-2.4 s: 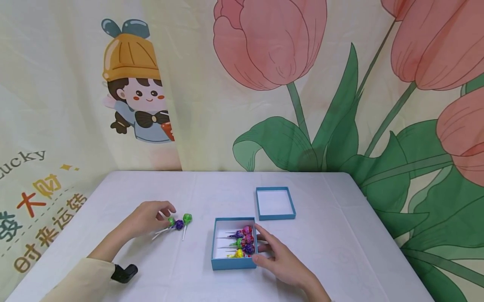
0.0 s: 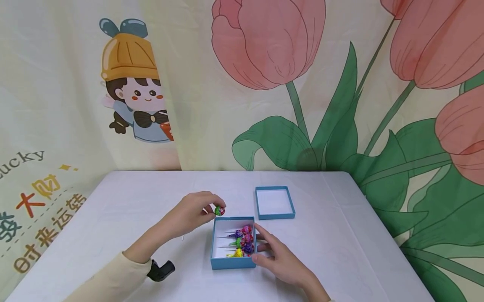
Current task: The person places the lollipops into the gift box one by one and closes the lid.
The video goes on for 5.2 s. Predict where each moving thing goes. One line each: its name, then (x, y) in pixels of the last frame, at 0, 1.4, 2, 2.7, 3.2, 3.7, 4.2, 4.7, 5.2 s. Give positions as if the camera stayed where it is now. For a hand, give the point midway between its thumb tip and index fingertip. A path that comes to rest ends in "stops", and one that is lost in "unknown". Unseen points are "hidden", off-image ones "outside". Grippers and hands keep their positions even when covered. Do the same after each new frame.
green and red wrapped lollipop: (219, 211) (237, 233) stops
left hand: (209, 211) (228, 231) (228, 231) (227, 233) (227, 231) (209, 212) (180, 210) (169, 218) (167, 221)

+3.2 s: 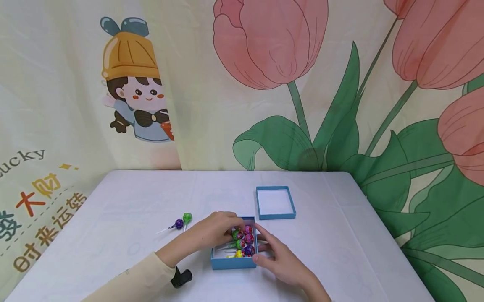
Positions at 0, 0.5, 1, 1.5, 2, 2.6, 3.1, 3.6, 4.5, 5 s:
purple wrapped lollipop: (178, 224) (178, 224) (178, 224) (178, 224) (178, 224) (177, 224) (177, 223) (191, 215) (229, 224) (242, 235)
left hand: (228, 231) (210, 212) (180, 210) (170, 218) (168, 220) (166, 222) (167, 221) (181, 215) (217, 222) (231, 232)

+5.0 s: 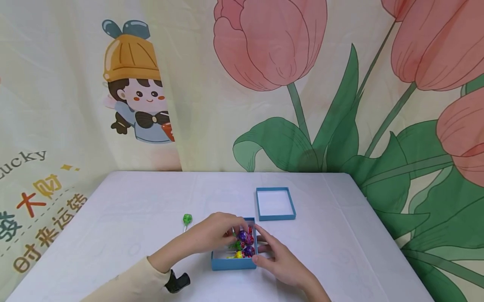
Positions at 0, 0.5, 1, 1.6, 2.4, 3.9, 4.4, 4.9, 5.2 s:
purple wrapped lollipop: (242, 236) (241, 243) (240, 246) stops
left hand: (231, 233) (229, 240) (229, 243) (227, 245) (224, 239) (178, 216) (179, 218) stops

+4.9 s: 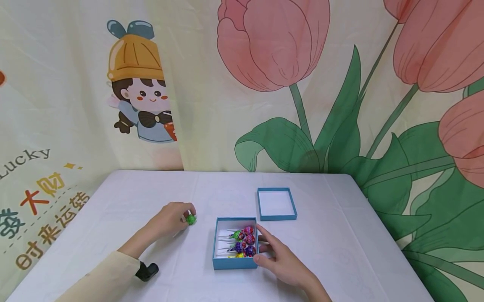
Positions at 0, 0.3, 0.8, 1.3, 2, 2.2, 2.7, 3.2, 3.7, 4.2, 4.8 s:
green wrapped lollipop: (191, 219) (194, 218) (204, 215) (222, 218) (241, 239) (241, 243) (239, 252) stops
left hand: (181, 218) (184, 218) (193, 215) (211, 219) (231, 238) (230, 243) (227, 251) (226, 252) (226, 253) (227, 250) (226, 224)

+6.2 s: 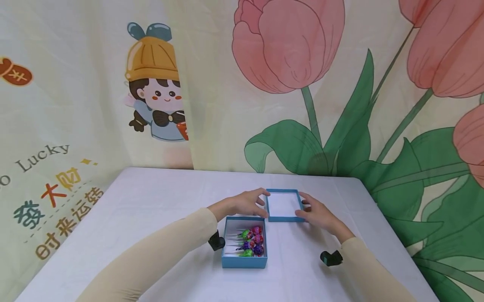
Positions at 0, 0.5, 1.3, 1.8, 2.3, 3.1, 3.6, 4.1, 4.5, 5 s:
blue gift box lid: (285, 205) (281, 205) (267, 192) (261, 194) (257, 197) (256, 200) (255, 199) (255, 197) (256, 199) (256, 201)
left hand: (257, 204) (255, 202) (237, 189) (232, 193) (227, 196) (225, 197) (225, 193) (224, 190) (225, 192) (225, 199)
right hand: (283, 200) (279, 201) (269, 192) (265, 193) (262, 197) (263, 199) (263, 196) (262, 195) (260, 195) (260, 200)

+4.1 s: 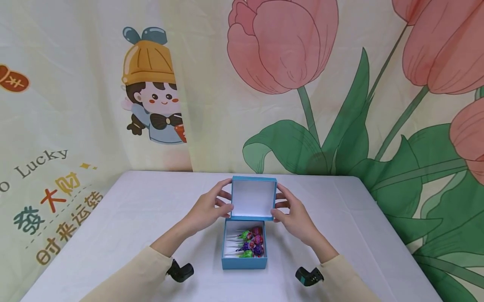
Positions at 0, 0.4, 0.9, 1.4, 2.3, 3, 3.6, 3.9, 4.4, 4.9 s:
blue gift box lid: (253, 198) (254, 200) (254, 202) (253, 203) (252, 203) (250, 202) (250, 206) (247, 209) (246, 213) (245, 216)
left hand: (222, 192) (223, 193) (223, 201) (222, 202) (221, 200) (221, 200) (219, 203) (216, 207) (215, 213) (213, 215)
right hand: (260, 195) (259, 196) (258, 201) (258, 203) (256, 203) (258, 202) (258, 204) (256, 208) (255, 213) (253, 216)

